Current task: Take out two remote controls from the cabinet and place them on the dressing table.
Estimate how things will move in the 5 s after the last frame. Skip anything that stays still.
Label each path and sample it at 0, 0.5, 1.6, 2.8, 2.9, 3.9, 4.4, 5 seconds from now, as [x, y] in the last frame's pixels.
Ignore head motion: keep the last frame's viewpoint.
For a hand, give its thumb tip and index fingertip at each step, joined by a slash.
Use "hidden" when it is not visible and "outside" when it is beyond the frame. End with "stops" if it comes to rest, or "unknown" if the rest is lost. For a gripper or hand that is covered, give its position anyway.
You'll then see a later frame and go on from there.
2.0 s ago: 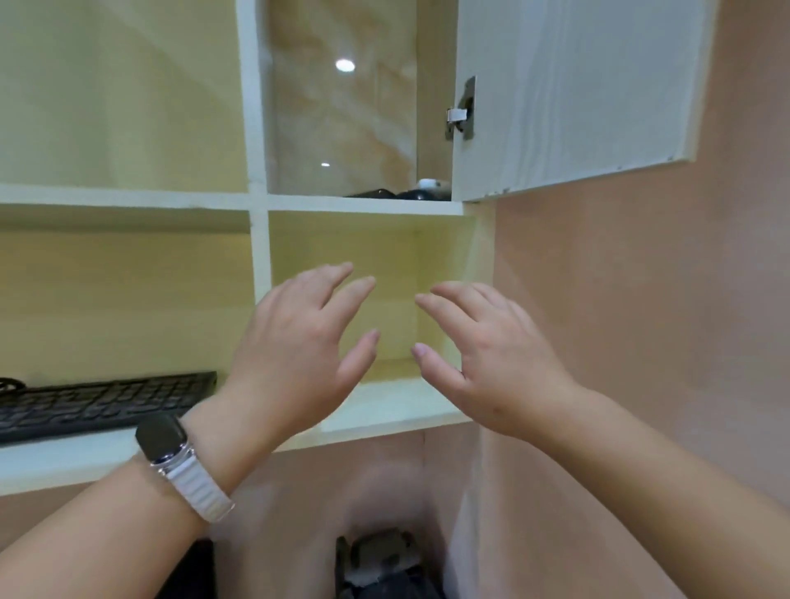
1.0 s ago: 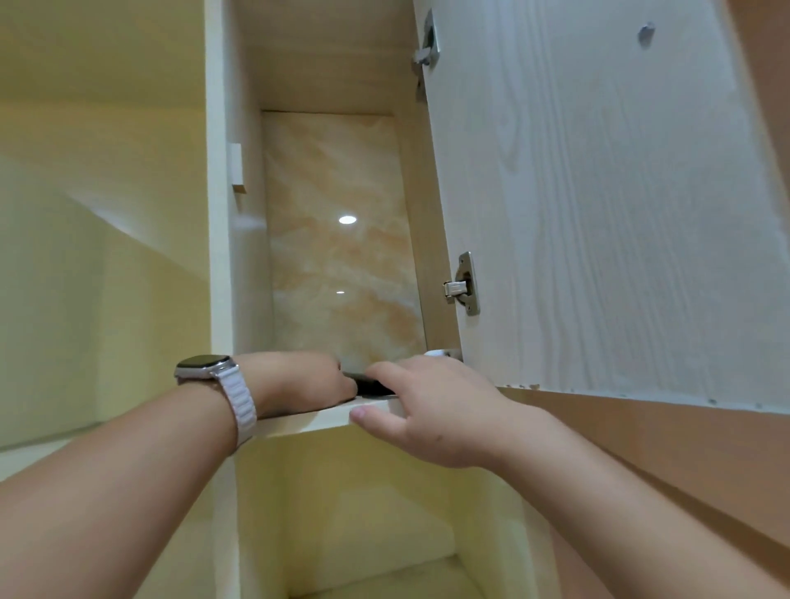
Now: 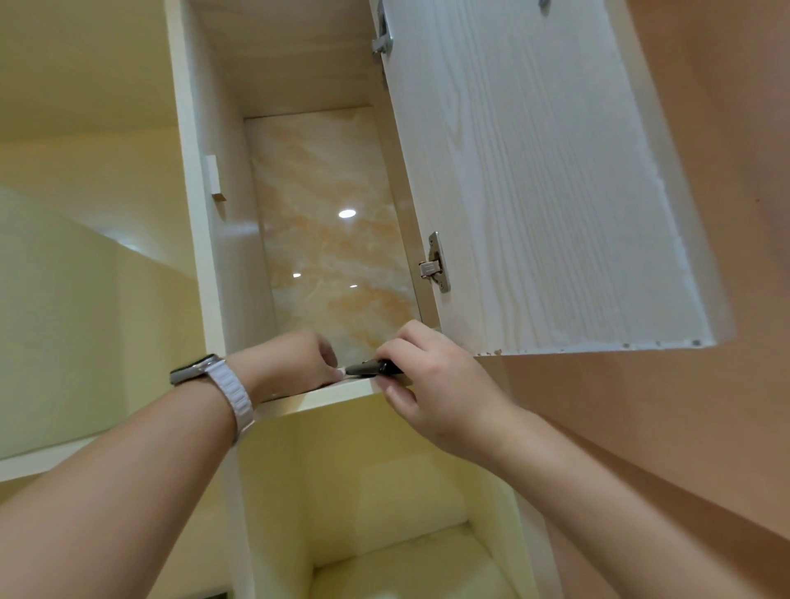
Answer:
white remote with red face: [339, 372] [330, 368] [263, 391] hidden hidden hidden hidden hidden
slim black remote with colored buttons: [377, 368] [384, 368] [393, 443] hidden hidden hidden hidden hidden
left hand: [345, 372]/[337, 374] [337, 358]/[321, 376] [252, 409]/[248, 398] unknown
right hand: [383, 378]/[383, 369] [411, 385]/[414, 378] [408, 480]/[410, 484] unknown

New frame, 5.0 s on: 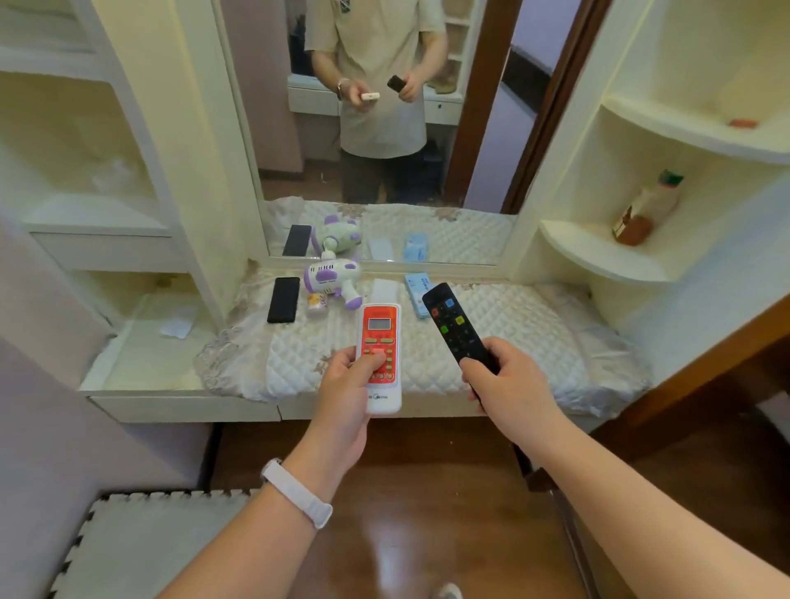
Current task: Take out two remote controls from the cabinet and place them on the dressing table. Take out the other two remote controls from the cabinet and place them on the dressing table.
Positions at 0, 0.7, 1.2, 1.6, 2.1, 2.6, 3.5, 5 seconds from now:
white remote with red face: [379, 357] [464, 255] [467, 269] [459, 283] [463, 285] [463, 286] [463, 286] hidden
slim black remote with colored buttons: [460, 332] [529, 245] [516, 259] [498, 283] [481, 290] [488, 283] [488, 283] hidden
left hand: [382, 352]/[376, 343] [467, 252]/[463, 253] [469, 265]/[463, 267] [459, 279]/[454, 281] [464, 285]/[461, 285] [466, 287]/[458, 277] [392, 341]/[363, 332] unknown
right hand: [464, 362]/[468, 371] [533, 259]/[527, 257] [517, 271]/[516, 270] [498, 290]/[498, 291] [484, 295]/[485, 297] [493, 278]/[494, 281] [418, 299]/[397, 292] unknown

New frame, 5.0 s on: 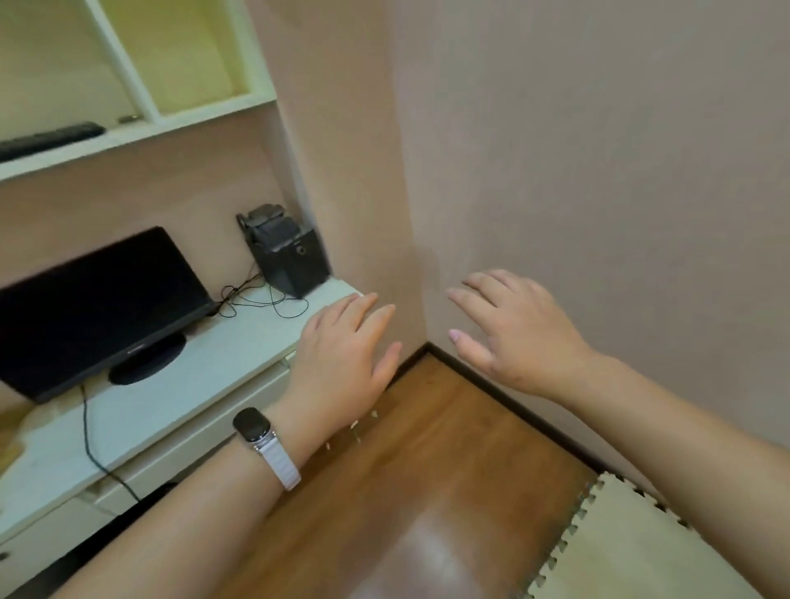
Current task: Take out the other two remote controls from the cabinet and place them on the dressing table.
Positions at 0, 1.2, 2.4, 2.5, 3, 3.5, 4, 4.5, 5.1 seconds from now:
left hand: [394, 344]/[385, 308] [171, 170]/[163, 156] outside outside outside outside outside outside outside
right hand: [456, 332]/[461, 296] [223, 161]/[230, 146] outside outside outside outside outside outside outside

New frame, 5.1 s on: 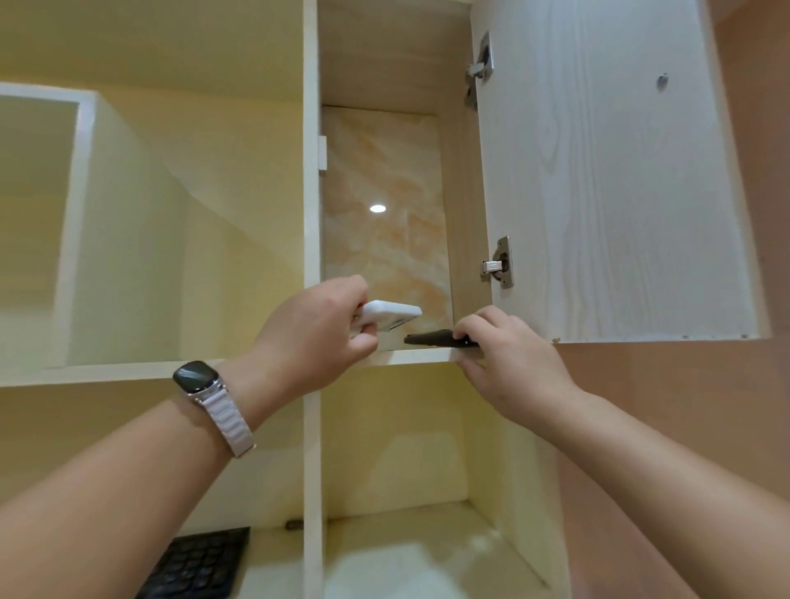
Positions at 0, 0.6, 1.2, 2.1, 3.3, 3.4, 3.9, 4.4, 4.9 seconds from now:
white remote with exposed batteries: [383, 316] [366, 335] [375, 404] outside hidden hidden hidden hidden hidden
large black remote with blue button: [444, 338] [470, 339] [510, 427] outside hidden hidden hidden hidden hidden
left hand: [369, 321]/[351, 318] [343, 355]/[351, 330] [359, 430]/[366, 431] outside unknown
right hand: [459, 347]/[457, 333] [503, 387]/[498, 361] [499, 462]/[501, 452] outside unknown

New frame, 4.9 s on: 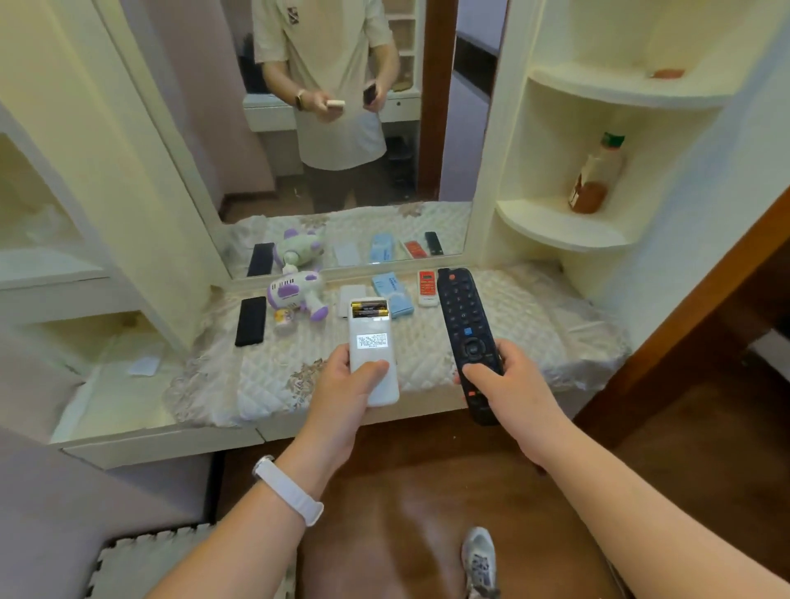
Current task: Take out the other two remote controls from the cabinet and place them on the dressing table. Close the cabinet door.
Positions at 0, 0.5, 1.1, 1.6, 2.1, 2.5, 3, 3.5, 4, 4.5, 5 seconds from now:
white remote with exposed batteries: [373, 351] [457, 284] [431, 314] [429, 318] [433, 312] [433, 312] [433, 312] hidden hidden hidden hidden
large black remote with blue button: [470, 345] [543, 259] [479, 288] [455, 296] [471, 306] [471, 306] [471, 306] hidden hidden hidden hidden
left hand: [384, 362]/[376, 341] [459, 299]/[447, 290] [437, 329]/[427, 325] [432, 330]/[428, 331] [432, 327]/[419, 321] [430, 303]/[407, 295] [379, 369]/[346, 367] outside unknown
right hand: [463, 364]/[464, 353] [519, 295]/[520, 292] [473, 319]/[475, 320] [458, 327]/[462, 329] [463, 309]/[466, 307] [441, 298]/[431, 288] [398, 343]/[371, 335] outside unknown

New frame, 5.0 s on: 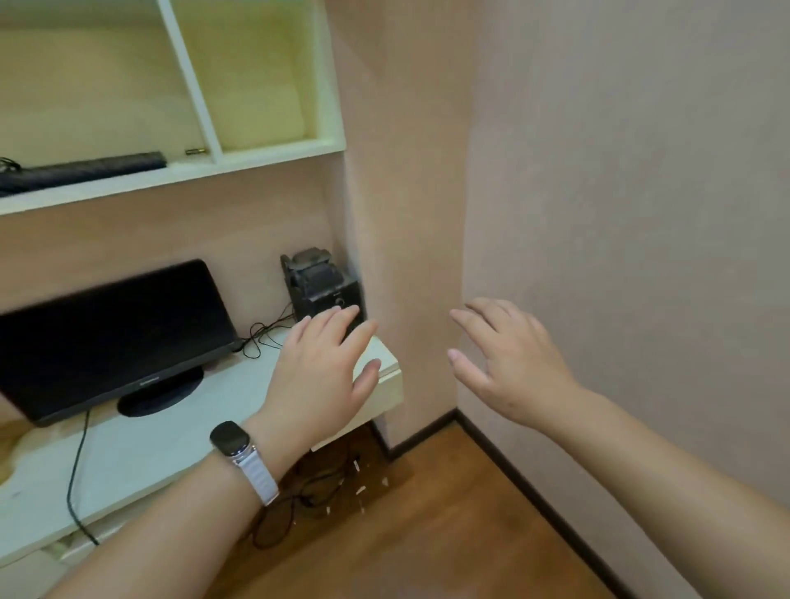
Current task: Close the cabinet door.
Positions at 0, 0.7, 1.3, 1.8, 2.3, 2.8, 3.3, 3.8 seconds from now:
left hand: [373, 362]/[369, 324] [299, 142]/[295, 120] [263, 43]/[251, 7] [241, 48]/outside [221, 58]/[213, 13] [217, 52]/[216, 20] [219, 53]/[215, 22] [222, 57]/[216, 26]
right hand: [452, 350]/[458, 317] [372, 107]/[386, 77] outside outside outside outside outside outside

